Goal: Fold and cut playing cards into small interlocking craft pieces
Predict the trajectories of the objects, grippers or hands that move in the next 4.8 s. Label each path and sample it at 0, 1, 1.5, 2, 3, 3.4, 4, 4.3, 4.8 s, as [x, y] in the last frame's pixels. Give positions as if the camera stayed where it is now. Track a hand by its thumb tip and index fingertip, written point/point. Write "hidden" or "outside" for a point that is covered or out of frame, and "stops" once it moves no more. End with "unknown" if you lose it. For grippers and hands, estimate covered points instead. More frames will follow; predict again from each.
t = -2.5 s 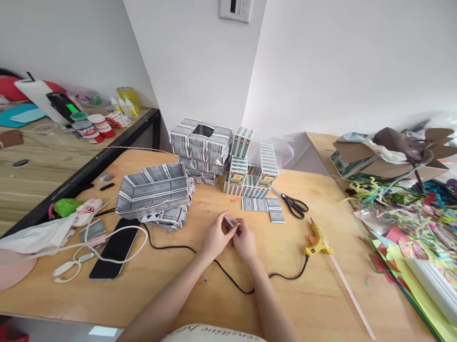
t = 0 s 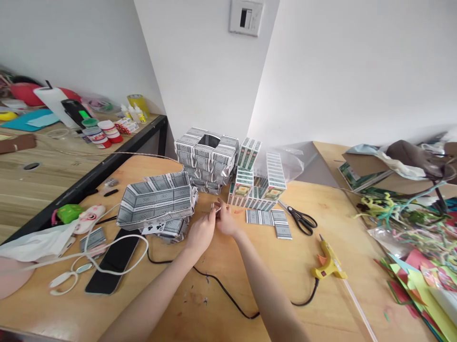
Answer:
green playing card box: [254, 155] [254, 155] [254, 155] [254, 155] [252, 155] [267, 163] [257, 233] [238, 231] [241, 232]
left hand: [209, 222]/[215, 211] [211, 218]/[216, 208] [210, 222]/[215, 213] [212, 222]/[208, 206] [216, 246]/[219, 242] [217, 246]/[220, 242] [238, 241]/[234, 220] [237, 232]/[233, 221] [234, 238]/[234, 228]
right hand: [218, 219]/[216, 200] [215, 220]/[218, 207] [216, 223]/[221, 207] [279, 211]/[278, 202] [260, 162]/[260, 149] [274, 161]/[279, 159] [268, 240]/[270, 227] [248, 235]/[246, 225] [250, 237]/[247, 228]

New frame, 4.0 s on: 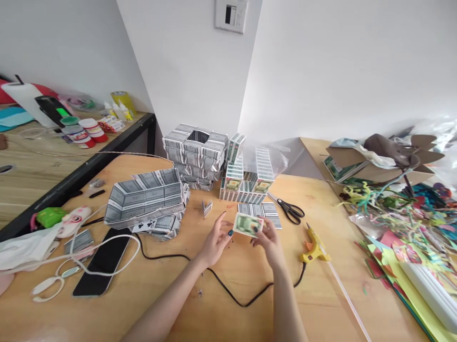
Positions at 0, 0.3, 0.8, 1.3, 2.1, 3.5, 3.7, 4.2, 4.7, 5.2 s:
green playing card box: [248, 225] [230, 224] [233, 225] [234, 227] [233, 230] [228, 224] [227, 221] [231, 232] [230, 232] [227, 226]
left hand: [230, 233]/[225, 214] [229, 225]/[225, 215] [227, 231]/[227, 222] [227, 231]/[230, 225] [226, 232]/[231, 227] [226, 230]/[222, 223] [224, 226]/[223, 221] [228, 231]/[229, 223] [226, 231]/[228, 222] [222, 227]/[223, 218]
right hand: [258, 230]/[260, 218] [240, 227]/[237, 218] [241, 229]/[239, 221] [245, 230]/[243, 224] [246, 226]/[244, 227] [247, 223]/[243, 223] [237, 231]/[235, 232] [248, 226]/[245, 223] [259, 220]/[253, 225] [241, 226]/[236, 231]

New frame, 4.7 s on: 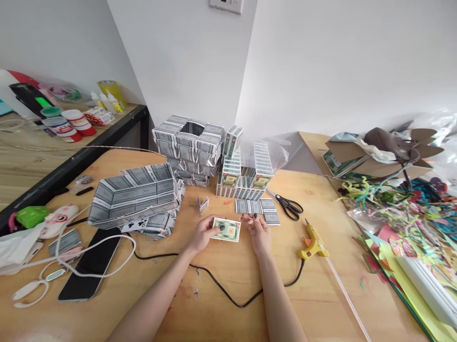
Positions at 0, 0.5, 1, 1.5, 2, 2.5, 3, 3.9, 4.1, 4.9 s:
green playing card box: [226, 229] [223, 224] [222, 221] [226, 226] [226, 225] [226, 225] [226, 227] [225, 231] [226, 230] [225, 224]
right hand: [257, 217]/[251, 222] [239, 223]/[233, 228] [240, 226]/[236, 235] [237, 229]/[233, 230] [237, 229]/[235, 231] [239, 228]/[236, 234] [239, 229]/[236, 237] [234, 221]/[234, 228] [236, 220]/[238, 228] [242, 221]/[243, 227]

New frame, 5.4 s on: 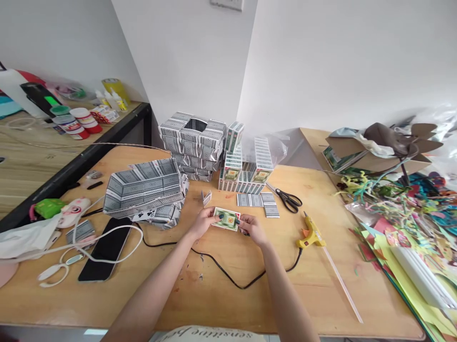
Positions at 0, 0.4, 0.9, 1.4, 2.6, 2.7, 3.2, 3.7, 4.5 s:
green playing card box: [226, 219] [226, 220] [227, 217] [228, 216] [232, 221] stops
left hand: [223, 218]/[225, 212] [223, 219]/[226, 214] [224, 218]/[224, 211] [225, 218]/[224, 212] [228, 223]/[226, 218] [227, 223]/[226, 220] [228, 225]/[227, 218] [226, 225]/[230, 220] [221, 227]/[230, 220]
right hand: [237, 222]/[239, 225] [238, 223]/[238, 227] [238, 219]/[239, 222] [242, 217]/[244, 223] [233, 229]/[232, 221] [233, 228]/[232, 217] [236, 226]/[235, 214] [240, 227]/[236, 216] [246, 226]/[245, 219]

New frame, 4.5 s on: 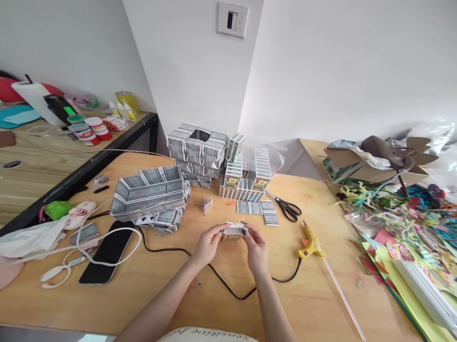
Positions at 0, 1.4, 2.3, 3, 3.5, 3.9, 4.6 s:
green playing card box: [233, 231] [234, 233] [240, 232] [237, 226] [236, 225] [240, 224] [236, 227]
left hand: [221, 233]/[230, 227] [223, 236]/[230, 230] [238, 239]/[247, 230] [230, 228]/[231, 222] [223, 224]/[229, 223] [221, 220]/[229, 221] [228, 228]/[225, 223]
right hand: [245, 233]/[245, 226] [247, 235]/[243, 227] [245, 235]/[241, 231] [250, 224]/[247, 226] [244, 223]/[243, 223] [250, 225]/[248, 221] [250, 225]/[244, 225]

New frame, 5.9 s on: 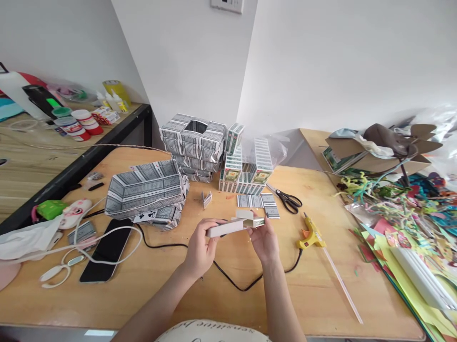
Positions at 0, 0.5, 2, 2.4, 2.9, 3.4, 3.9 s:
green playing card box: [251, 221] [254, 219] [244, 225] [240, 225] [233, 221] [233, 223] [221, 209]
tray made of striped playing cards: [144, 188] [144, 188] [111, 173] [138, 185] stops
left hand: [219, 235]/[218, 228] [212, 227]/[212, 219] [131, 187]/[131, 180] [172, 209]/[172, 189] [231, 227]/[237, 219] [229, 221]/[232, 224] [220, 214]/[218, 197]
right hand: [266, 216]/[257, 214] [269, 216]/[260, 214] [257, 219]/[248, 219] [257, 218]/[245, 215] [248, 217]/[238, 212] [235, 227]/[235, 226] [230, 231]/[230, 226]

